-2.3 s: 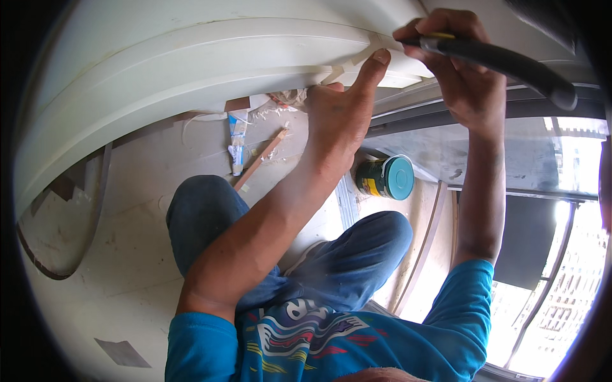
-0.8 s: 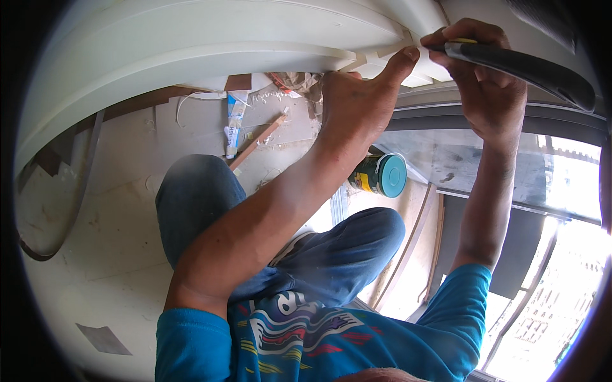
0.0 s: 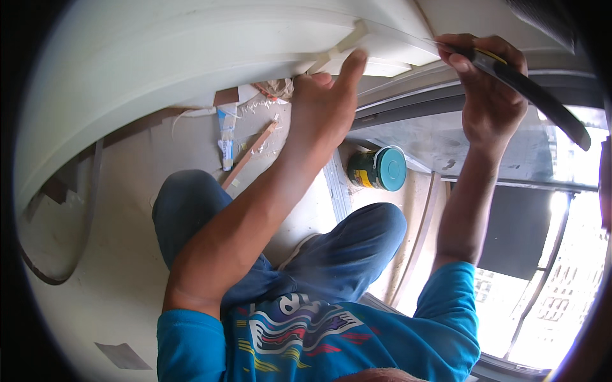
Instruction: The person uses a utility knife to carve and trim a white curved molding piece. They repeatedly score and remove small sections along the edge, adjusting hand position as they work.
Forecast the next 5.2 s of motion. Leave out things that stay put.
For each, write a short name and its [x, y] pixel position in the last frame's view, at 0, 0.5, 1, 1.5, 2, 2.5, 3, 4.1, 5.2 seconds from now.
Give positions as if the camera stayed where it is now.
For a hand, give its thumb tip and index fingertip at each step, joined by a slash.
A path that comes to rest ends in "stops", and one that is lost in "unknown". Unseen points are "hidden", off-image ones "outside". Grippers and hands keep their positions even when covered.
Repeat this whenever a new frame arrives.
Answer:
black and gray utility knife: [516, 81] [465, 137] [466, 147] [455, 145] [428, 122] [423, 123] [396, 90] [398, 96] [392, 90]
left hand: [360, 68]/[341, 91] [355, 46]/[356, 13] [346, 90]/[348, 80] [304, 35]/[308, 5] [304, 34]/[325, 13] [295, 30]/outside [297, 37]/outside stops
right hand: [450, 62]/[472, 42] [434, 114]/[448, 111] [439, 125]/[453, 123] [426, 119]/[436, 114] [410, 112]/[403, 97] [412, 103]/[411, 81] [382, 64]/[374, 49] [370, 77]/[369, 54] [367, 76]/[365, 55]

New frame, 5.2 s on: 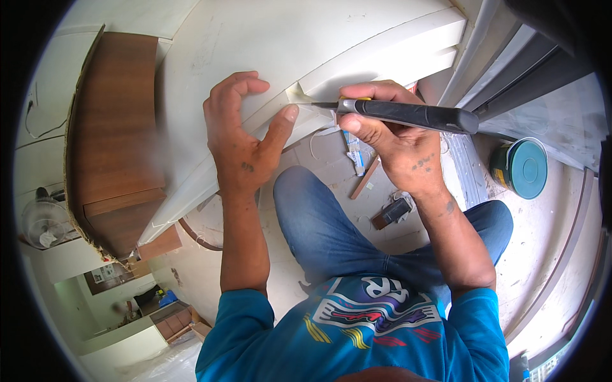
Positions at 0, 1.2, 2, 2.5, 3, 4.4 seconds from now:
black and gray utility knife: [397, 113] [393, 124] [422, 117] [359, 21] [328, 13] [378, 128]
left hand: [290, 111]/[263, 87] [291, 116]/[262, 91] [303, 113]/[266, 82] [309, 110]/[255, 75] [308, 103]/[267, 76] [300, 103]/[266, 79]
right hand: [339, 125]/[344, 94] [334, 128]/[337, 99] [373, 128]/[380, 98] [313, 65]/[329, 52] [311, 27]/[324, 15] [348, 135]/[358, 108]

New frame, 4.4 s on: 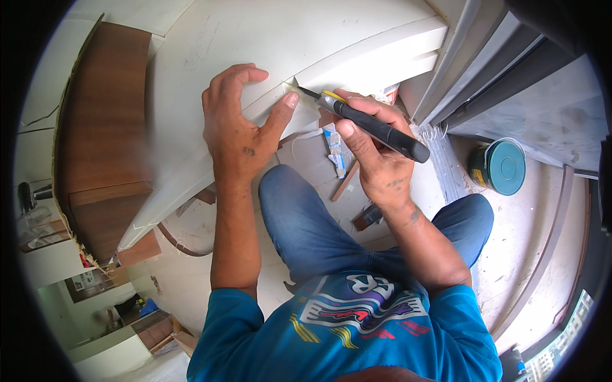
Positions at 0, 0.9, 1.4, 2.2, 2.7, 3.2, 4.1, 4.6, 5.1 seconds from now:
black and gray utility knife: [365, 121] [371, 119] [364, 115] [376, 113] [365, 117] [368, 115] [375, 113] [380, 115] [364, 125]
right hand: [338, 128]/[348, 103] [346, 125]/[352, 101] [341, 123]/[347, 98] [345, 118]/[348, 93] [330, 122]/[337, 93] [339, 120]/[346, 97] [342, 117]/[348, 91] [345, 122]/[350, 95] [333, 125]/[340, 100]

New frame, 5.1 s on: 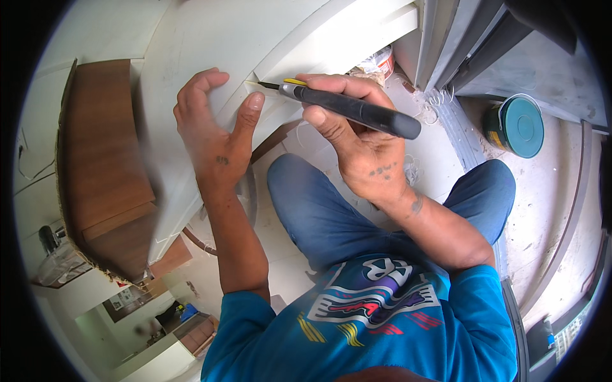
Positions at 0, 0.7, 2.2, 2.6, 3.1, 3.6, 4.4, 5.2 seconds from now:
black and gray utility knife: [342, 105] [341, 95] [326, 61] [345, 50] [329, 56] [320, 39] [328, 37] [319, 38]
right hand: [306, 113]/[310, 84] [305, 107]/[307, 79] [284, 89]/[282, 56] [307, 83]/[303, 51] [290, 83]/[288, 51] [285, 76]/[278, 46] [294, 67]/[287, 39] [283, 73]/[281, 46]

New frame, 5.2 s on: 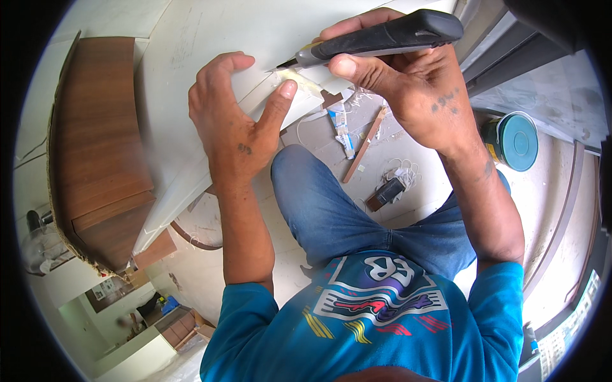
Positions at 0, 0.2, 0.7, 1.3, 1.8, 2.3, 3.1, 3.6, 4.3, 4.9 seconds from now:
black and gray utility knife: [369, 42] [379, 44] [368, 40] [507, 52] [505, 111] [519, 118] [519, 114] [513, 119] [512, 130] [513, 126]
left hand: [294, 87]/[246, 59] [294, 87]/[245, 60] [293, 87]/[244, 59] [285, 91]/[276, 84] [308, 134]/[290, 113] [275, 113]/[281, 107] [294, 108]/[291, 99] [335, 122]/[314, 95] [333, 85]/[322, 80] [335, 75]/[338, 75]
right hand: [329, 69]/[327, 42] [330, 58]/[331, 28] [333, 51]/[337, 22] [481, 27]/[484, 14] [512, 118]/[503, 95] [526, 129]/[516, 106] [528, 128]/[519, 104] [524, 128]/[514, 107] [523, 130]/[517, 120] [520, 127]/[517, 109]

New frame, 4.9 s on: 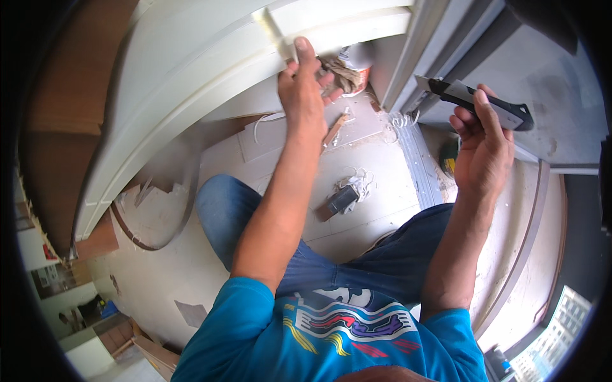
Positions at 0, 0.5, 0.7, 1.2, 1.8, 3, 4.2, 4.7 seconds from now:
black and gray utility knife: [475, 100] [486, 105] [492, 109] [513, 122] [515, 117] [456, 113] [435, 70] [440, 77]
small white trim scrap: hidden hidden hidden hidden [320, 26] hidden [311, 86] [312, 87]
left hand: [302, 42]/[305, 63] [299, 28]/[304, 52] [305, 24]/[312, 50] [384, 26]/[381, 43] [342, 24]/[317, 21] [298, 57]/[321, 75] [281, 47]/[297, 56] [278, 47]/[299, 55]
right hand: [482, 95]/[478, 88] [493, 100]/[486, 93] [503, 106]/[494, 96] [529, 124]/[518, 110] [522, 117]/[513, 102] [421, 85]/[433, 72] [413, 43]/[425, 28] [412, 50]/[419, 32]

